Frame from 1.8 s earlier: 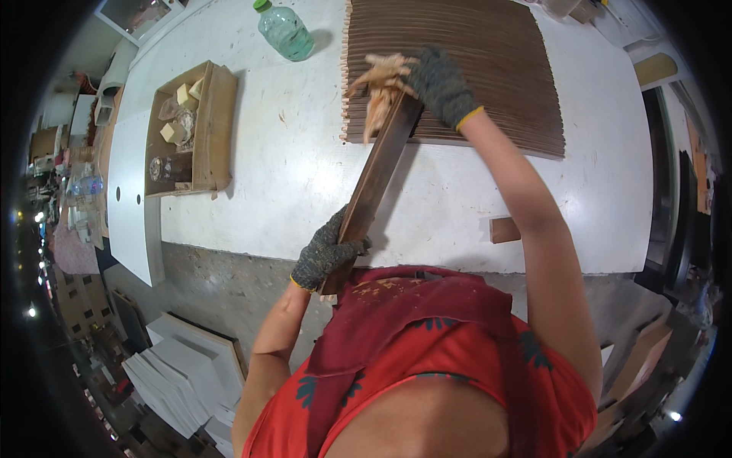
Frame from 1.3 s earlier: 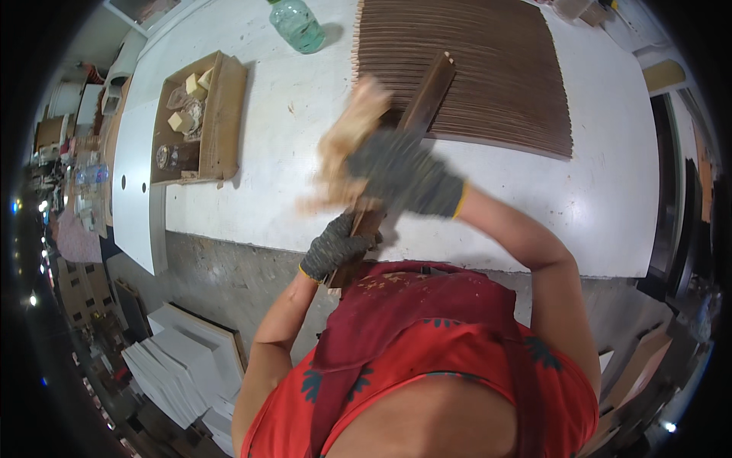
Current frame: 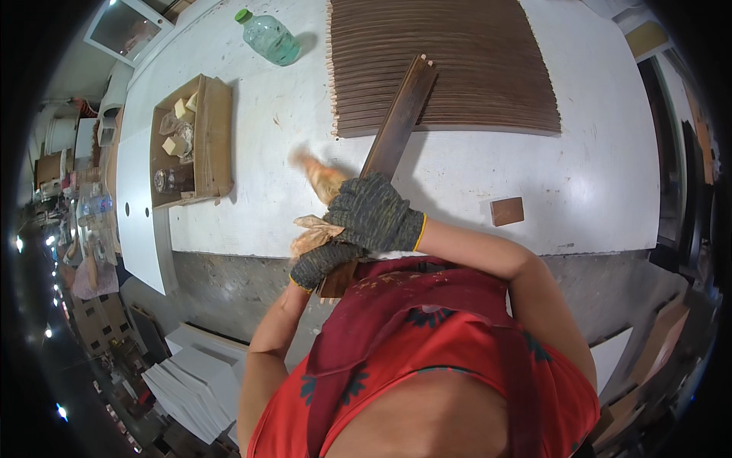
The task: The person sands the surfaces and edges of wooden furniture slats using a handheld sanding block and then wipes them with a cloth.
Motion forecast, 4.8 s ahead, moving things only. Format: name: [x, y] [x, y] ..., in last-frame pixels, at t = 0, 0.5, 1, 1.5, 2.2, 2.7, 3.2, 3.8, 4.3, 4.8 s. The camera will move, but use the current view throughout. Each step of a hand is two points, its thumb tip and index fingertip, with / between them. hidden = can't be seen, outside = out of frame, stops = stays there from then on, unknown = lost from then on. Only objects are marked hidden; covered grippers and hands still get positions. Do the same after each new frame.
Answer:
dark brown wooden slat with dowels: [387, 155] [381, 164] [347, 193] [312, 197] [271, 163] [244, 178] stops
dark brown wooden slat with dowels: hidden hidden hidden hidden hidden [464, 126] [469, 128] [432, 89] [362, 144] [364, 117]
stained beige cloth: [323, 200] [393, 57] [522, 107] [594, 173] [596, 182] stops
brown and grey sanding block: [507, 211] [507, 211] [507, 211] [507, 211] [507, 211] [507, 211] [507, 211] [507, 211] [506, 209] [515, 141]
left hand: [356, 249]/[356, 226] [358, 245]/[359, 209] [342, 225]/[370, 223] [327, 234]/[340, 222] [274, 200]/[255, 185] [379, 159]/[370, 120] [401, 161]/[403, 117] [431, 125]/[428, 93] [378, 125]/[356, 25] [393, 105]/[381, 23]
right hand: [343, 224]/[336, 208] [421, 55]/[425, 42] [566, 121]/[552, 116] [606, 191]/[612, 188] [594, 222]/[605, 225] [562, 185]/[565, 173] [559, 148]/[561, 135] [536, 190]/[544, 158] [510, 224]/[518, 188] [499, 169]/[506, 125]

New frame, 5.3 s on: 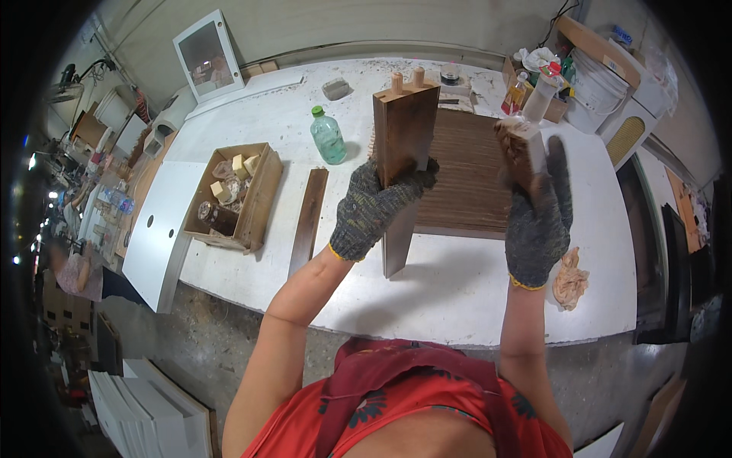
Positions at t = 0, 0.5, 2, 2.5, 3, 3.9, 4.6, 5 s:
dark brown wooden slat with dowels: [401, 189] [412, 188] [388, 187] [425, 195] [416, 193] [392, 186] [381, 181] [353, 166]
brown and grey sanding block: [520, 152] [459, 135] [472, 182] [508, 124] [447, 134] [483, 119] [372, 101] [400, 226]
left hand: [424, 181]/[425, 161] [436, 196]/[423, 169] [381, 180]/[392, 146] [436, 201]/[426, 162] [429, 202]/[408, 150] [403, 188]/[393, 154] [378, 185]/[365, 143] [336, 153]/[340, 133]
right hand: [519, 186]/[555, 150] [454, 166]/[480, 116] [477, 209]/[487, 170] [502, 152]/[526, 115] [434, 172]/[459, 118] [490, 133]/[494, 110] [376, 137]/[392, 89] [400, 247]/[399, 220]

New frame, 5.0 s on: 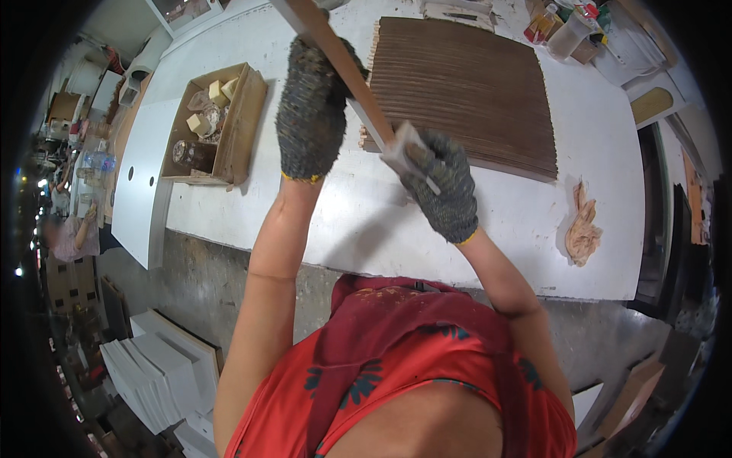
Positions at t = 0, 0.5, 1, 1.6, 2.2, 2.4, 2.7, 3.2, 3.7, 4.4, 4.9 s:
dark brown wooden slat with dowels: [349, 80] [349, 112] [418, 89] [368, 90] [409, 112] [434, 146] [455, 166] [465, 173] stops
brown and grey sanding block: [409, 156] [460, 187] outside [431, 180] [492, 212] [508, 229] [507, 239] [525, 238] [488, 270] [464, 271] [518, 268]
left hand: [325, 64]/[331, 37] [300, 66]/[306, 43] [400, 59]/[387, 27] [335, 51]/[335, 32] [413, 115]/[410, 107] [434, 134]/[438, 133] [451, 146]/[456, 148] [462, 184]/[472, 181] [466, 181]/[471, 177] [469, 179]/[473, 177] [465, 170]/[474, 175]
right hand: [408, 179]/[409, 147] [462, 206]/[467, 180] outside [433, 200]/[427, 178] [498, 223]/[499, 206] [514, 243]/[516, 225] [500, 246]/[502, 232] [532, 251]/[522, 227] [484, 292]/[491, 271] [465, 290]/[465, 272] [510, 289]/[523, 266]

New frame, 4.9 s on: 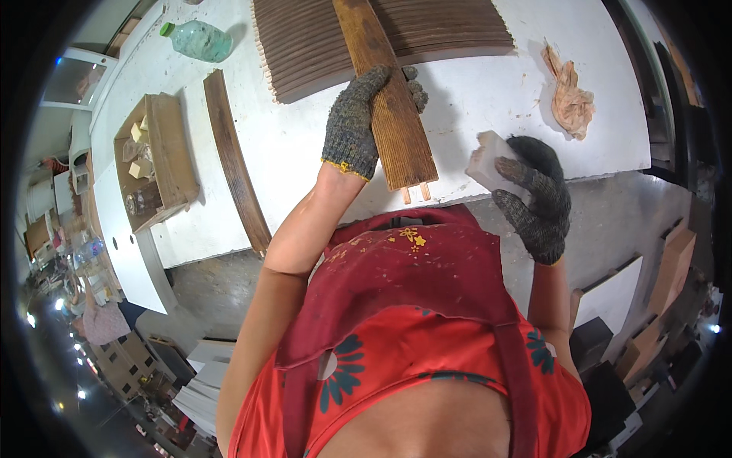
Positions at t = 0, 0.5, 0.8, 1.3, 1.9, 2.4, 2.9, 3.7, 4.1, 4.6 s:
dark brown wooden slat with dowels: [382, 80] [377, 77] [375, 77] [376, 77] [354, 65] [326, 54] [324, 64] [313, 78] [312, 83] [231, 160]
brown and grey sanding block: [495, 165] [460, 165] [448, 166] [446, 167] [473, 148] [373, 145] [424, 169] [454, 153] [441, 159] [450, 151]
left hand: [381, 74]/[400, 75] [380, 78]/[397, 78] [378, 79]/[395, 81] [376, 78]/[396, 81] [329, 49]/[360, 46] [333, 71]/[347, 56] [325, 60]/[339, 52] [290, 97]/[337, 78] [285, 108]/[334, 91] [264, 206]/[231, 198]
right hand: [495, 194]/[499, 161] [463, 191]/[463, 157] [456, 189]/[453, 158] [455, 191]/[451, 160] [471, 186]/[484, 143] [380, 188]/[372, 161] [428, 210]/[423, 178] [460, 180]/[463, 150] [449, 181]/[449, 155] [457, 171]/[456, 146]

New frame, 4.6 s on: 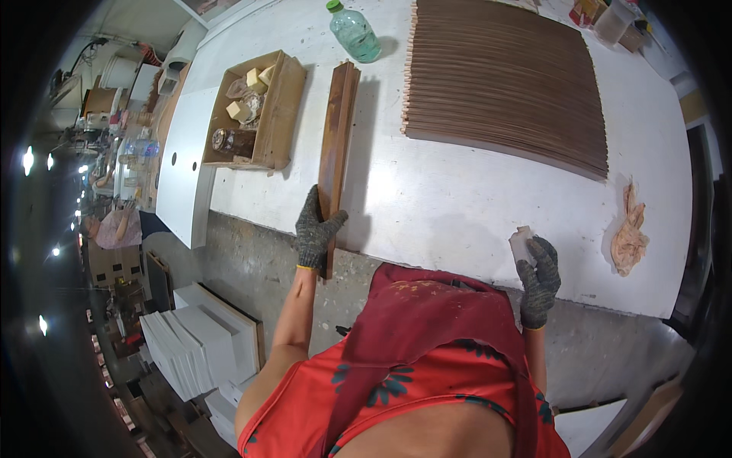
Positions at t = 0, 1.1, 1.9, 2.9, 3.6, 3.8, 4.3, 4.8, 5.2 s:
dark brown wooden slat with dowels: hidden [506, 152] [512, 151] [495, 159] [497, 99] [486, 96] [494, 105] [491, 120] [485, 107]
brown and grey sanding block: [523, 246] [611, 188] [617, 213] [604, 198] [658, 152] [601, 89] [531, 14] [537, 97] [625, 60]
left hand: [346, 212]/[317, 188] [381, 189]/[351, 161] [539, 190]/[564, 168] [535, 194]/[543, 167] [553, 111]/[549, 56] [519, 117]/[510, 77] [530, 125]/[519, 84] [518, 139]/[504, 100] [530, 128]/[523, 71]
right hand: [521, 265]/[530, 244] [609, 188]/[612, 184] [630, 218]/[627, 207] [596, 200]/[601, 192] [656, 196]/[674, 140] [558, 151]/[639, 73] [531, 83]/outside [517, 165]/[557, 91] [612, 83]/[646, 45]

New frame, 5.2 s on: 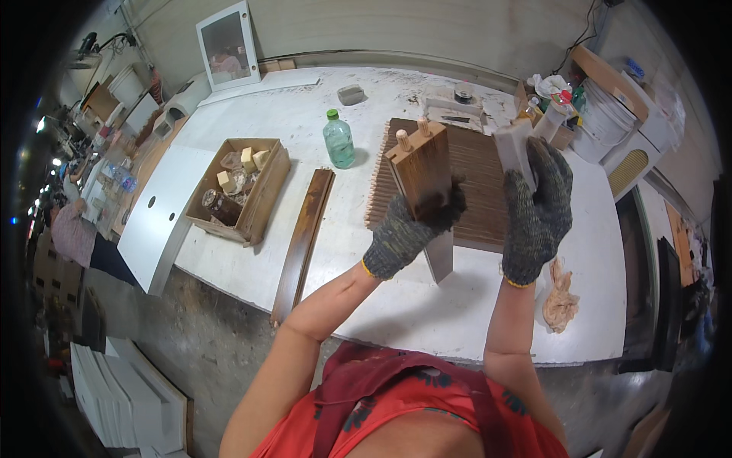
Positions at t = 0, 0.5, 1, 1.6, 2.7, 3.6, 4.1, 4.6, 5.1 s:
dark brown wooden slat with dowels: [431, 208] [430, 198] [428, 200] [438, 188] [396, 160] [402, 213] [398, 227] [380, 247] [383, 248]
brown and grey sanding block: [516, 158] [509, 178] [442, 162] [483, 152] [421, 144] [461, 269] [418, 242] [448, 271] [468, 275]
left hand: [458, 209]/[457, 178] [425, 185]/[420, 159] [447, 207]/[430, 163] [447, 203]/[428, 159] [401, 166]/[392, 129] [324, 169]/[347, 140] [310, 183]/[342, 153] [277, 205]/[300, 187] [278, 209]/[299, 191]
right hand: [508, 174]/[530, 144] [502, 199]/[523, 170] [429, 198]/[442, 156] [468, 179]/[490, 140] [409, 183]/[432, 133] [457, 283]/[465, 265] [411, 280]/[425, 244] [441, 283]/[449, 270] [465, 286]/[474, 273]

